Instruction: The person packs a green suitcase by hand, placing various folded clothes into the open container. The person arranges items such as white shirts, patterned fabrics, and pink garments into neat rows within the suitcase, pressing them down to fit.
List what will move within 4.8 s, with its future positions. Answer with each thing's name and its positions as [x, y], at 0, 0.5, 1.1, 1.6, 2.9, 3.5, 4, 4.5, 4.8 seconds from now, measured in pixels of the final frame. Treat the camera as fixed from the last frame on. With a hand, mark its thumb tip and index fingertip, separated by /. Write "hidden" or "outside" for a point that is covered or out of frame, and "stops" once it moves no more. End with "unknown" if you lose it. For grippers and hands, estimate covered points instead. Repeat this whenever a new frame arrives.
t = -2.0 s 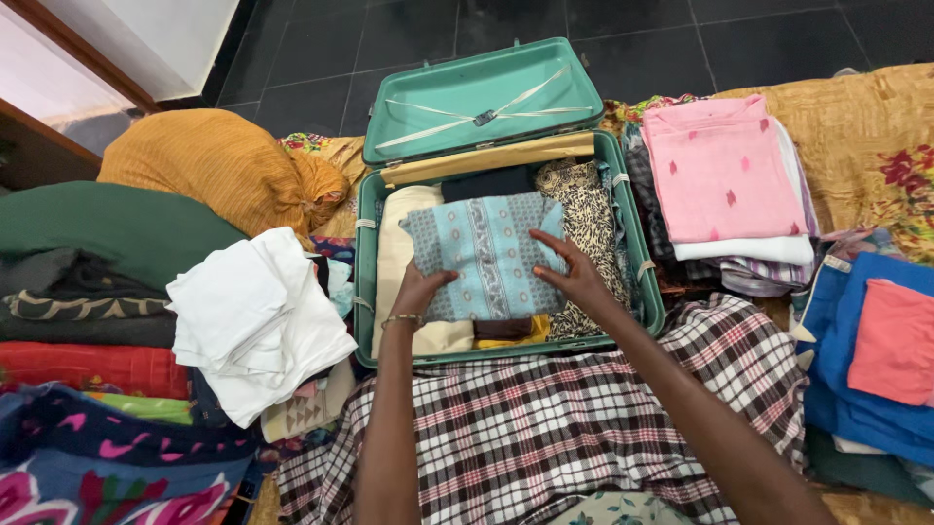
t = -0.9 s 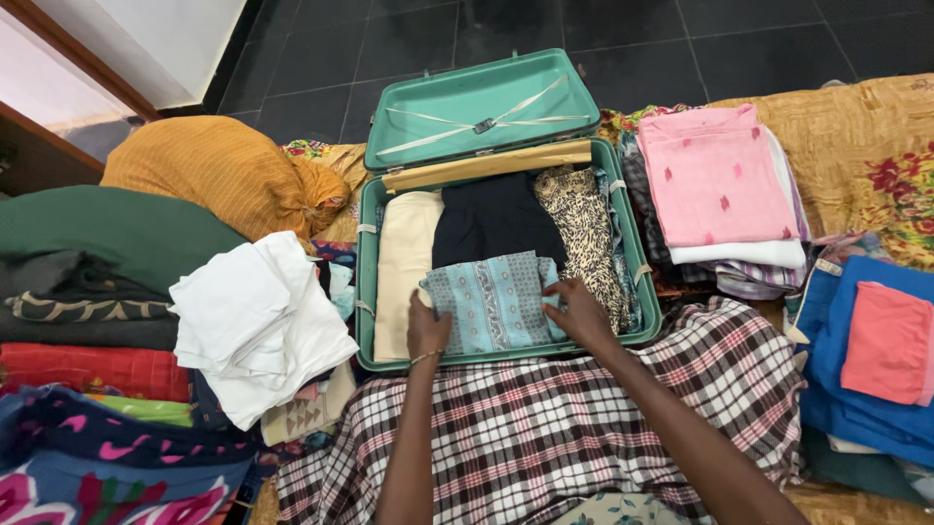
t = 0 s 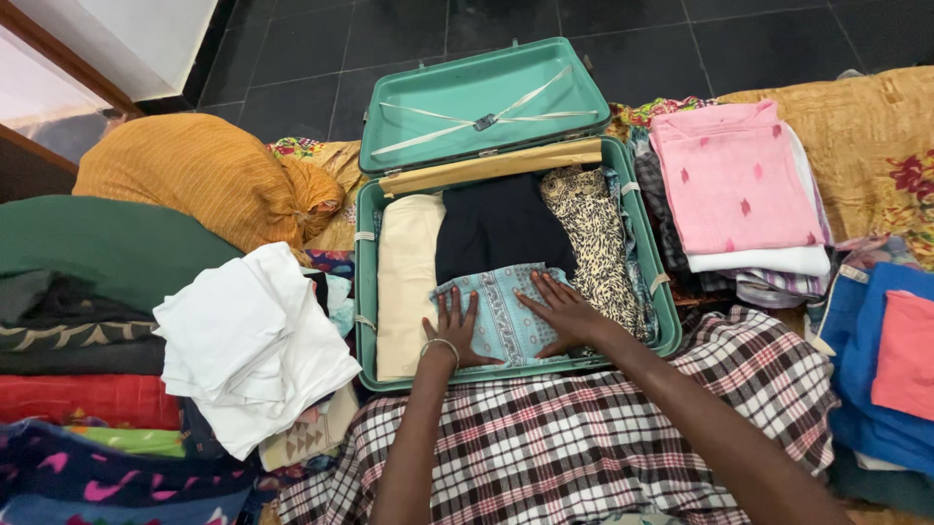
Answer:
left hand: [501, 368]/[473, 294] [502, 367]/[472, 292] [535, 346]/[512, 268] [539, 353]/[514, 275] [533, 349]/[506, 289] [527, 322]/[507, 296] [533, 334]/[509, 300] [529, 317]/[518, 299] [580, 296]/[577, 282]
right hand: [540, 364]/[519, 294] [539, 362]/[518, 293] [534, 349]/[529, 273] [539, 353]/[530, 279] [537, 348]/[531, 289] [543, 336]/[533, 305] [542, 336]/[533, 303] [551, 316]/[542, 301] [583, 290]/[580, 269]

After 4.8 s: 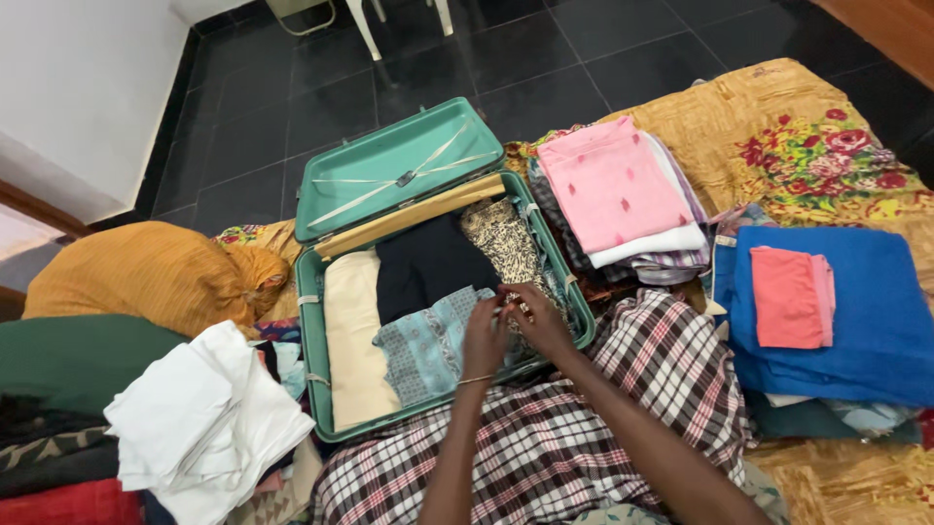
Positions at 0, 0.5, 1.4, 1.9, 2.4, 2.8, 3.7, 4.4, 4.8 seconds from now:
small coral pink folded garment: [792, 298] [792, 298] [789, 310] [649, 278] [501, 318] [517, 319] [522, 317] [517, 321] [506, 322]
left hand: [508, 310]/[503, 298] [750, 267]/[757, 260] [754, 299]/[757, 294] [653, 283]/[647, 271] [494, 316]/[488, 306] [509, 314]/[505, 305] [520, 318]/[513, 313] [510, 321]/[476, 292] [501, 325]/[484, 299]
right hand: [508, 304]/[502, 287] [769, 269]/[766, 252] [797, 302]/[824, 287] [660, 276]/[670, 250] [513, 317]/[510, 293] [523, 311]/[523, 301] [523, 311]/[522, 305] [523, 312]/[526, 299] [512, 333]/[518, 305]

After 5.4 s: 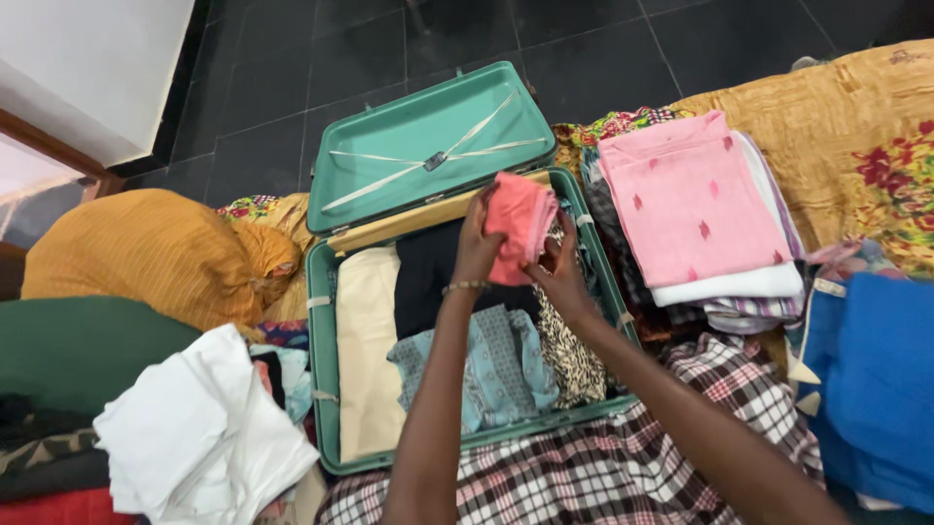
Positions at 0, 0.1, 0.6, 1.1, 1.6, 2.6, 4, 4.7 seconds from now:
small coral pink folded garment: [520, 226] [530, 208] [530, 200] [530, 195] [529, 196] [530, 198] [521, 228] [521, 228]
left hand: [502, 240]/[498, 187] [507, 221]/[509, 167] [527, 213]/[540, 185] [518, 209]/[526, 185] [525, 226]/[514, 196] [530, 232]/[535, 203] [492, 364]/[459, 322] [438, 370]/[393, 346]
right hand: [523, 267]/[561, 215] [527, 250]/[559, 209] [548, 226]/[528, 228] [523, 247]/[528, 237] [536, 262]/[536, 224] [536, 268]/[540, 223] [516, 363]/[521, 319] [513, 399]/[511, 347]

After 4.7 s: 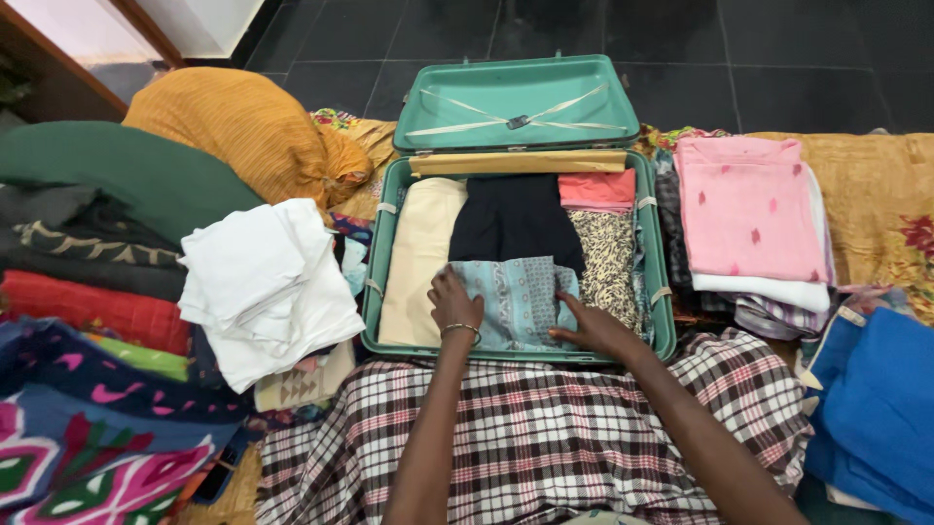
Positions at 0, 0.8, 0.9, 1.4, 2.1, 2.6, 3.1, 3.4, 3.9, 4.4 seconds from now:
light blue patterned folded cloth: [509, 303] [507, 300] [502, 300] [490, 296] stops
left hand: [481, 299]/[448, 267] [476, 306]/[459, 285] [468, 309]/[453, 287] [489, 297]/[476, 262] [501, 349]/[481, 277] [500, 346]/[481, 277] [472, 288]/[466, 273] [457, 287]/[465, 276] [428, 292]/[435, 278] [353, 282]/[350, 265]
right hand: [549, 333]/[556, 292] [551, 334]/[553, 286] [551, 339]/[550, 294] [533, 297]/[532, 281] [517, 348]/[515, 291] [518, 339]/[514, 296] [518, 329]/[511, 296] [516, 323]/[509, 299] [516, 321]/[506, 304] [399, 312]/[388, 286]

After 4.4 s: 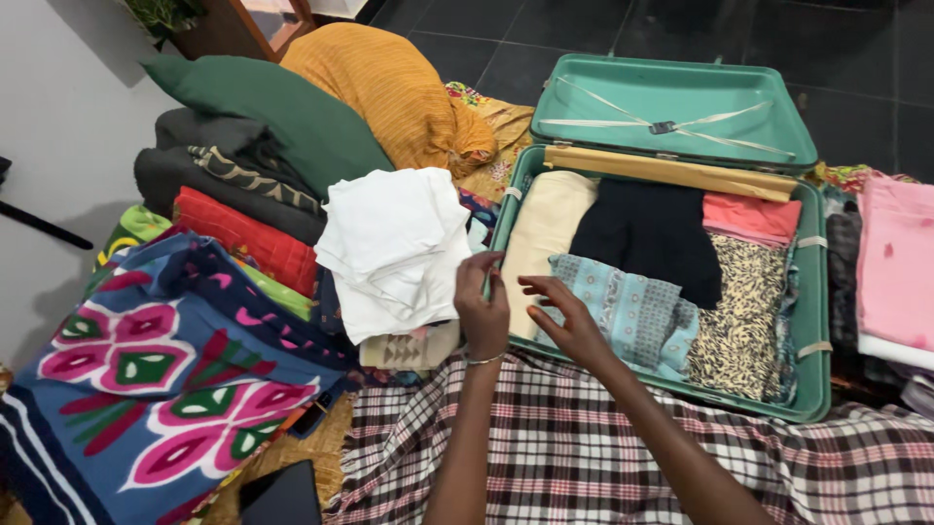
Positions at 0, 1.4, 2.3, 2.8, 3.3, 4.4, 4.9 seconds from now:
white square-folded garment: [384, 229] [535, 230] [668, 347] [660, 351] [648, 349] [671, 354] [672, 367]
left hand: [495, 272]/[498, 255] [516, 239]/[508, 220] [718, 380]/[677, 325] [612, 309]/[612, 310] [590, 309]/[599, 299] [751, 417]/[734, 381] [681, 368]/[662, 323]
right hand: [526, 311]/[520, 282] [561, 289]/[537, 281] [720, 357]/[671, 336] [787, 384]/[705, 350] [754, 375]/[704, 355] [755, 387]/[704, 366] [732, 383]/[689, 363]

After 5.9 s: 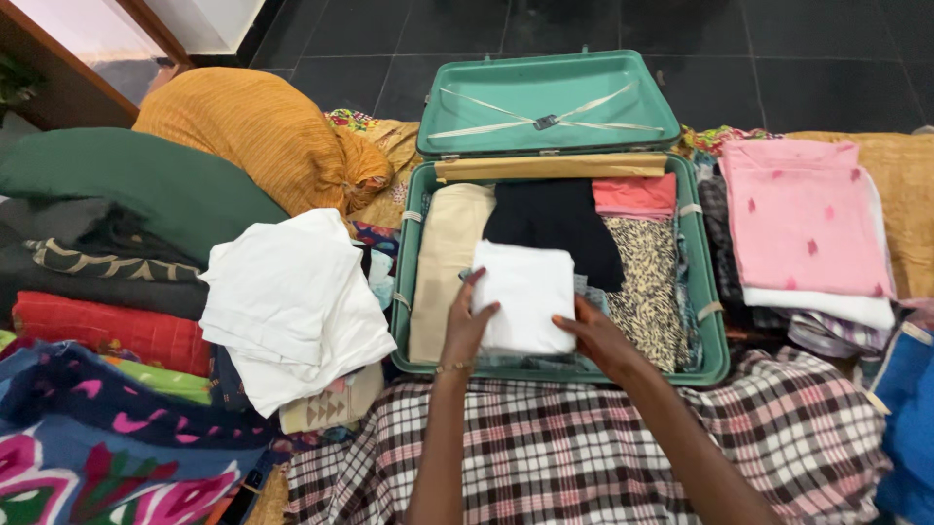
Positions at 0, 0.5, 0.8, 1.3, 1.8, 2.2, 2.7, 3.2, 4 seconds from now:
white square-folded garment: [524, 298] [469, 216] [461, 217] stops
left hand: [502, 306]/[486, 266] [463, 240]/[444, 212] [450, 238]/[439, 216] [485, 240]/[460, 210] [485, 239]/[461, 211] [484, 240]/[460, 213] [485, 273]/[452, 249] [446, 313]/[427, 284] [284, 372]/[255, 367]
right hand: [552, 315]/[555, 298] [490, 242]/[505, 208] [484, 241]/[492, 211] [472, 229]/[479, 195] [470, 227]/[478, 194] [472, 229]/[477, 196] [499, 288]/[497, 253] [448, 339]/[430, 292] [362, 337]/[348, 324]

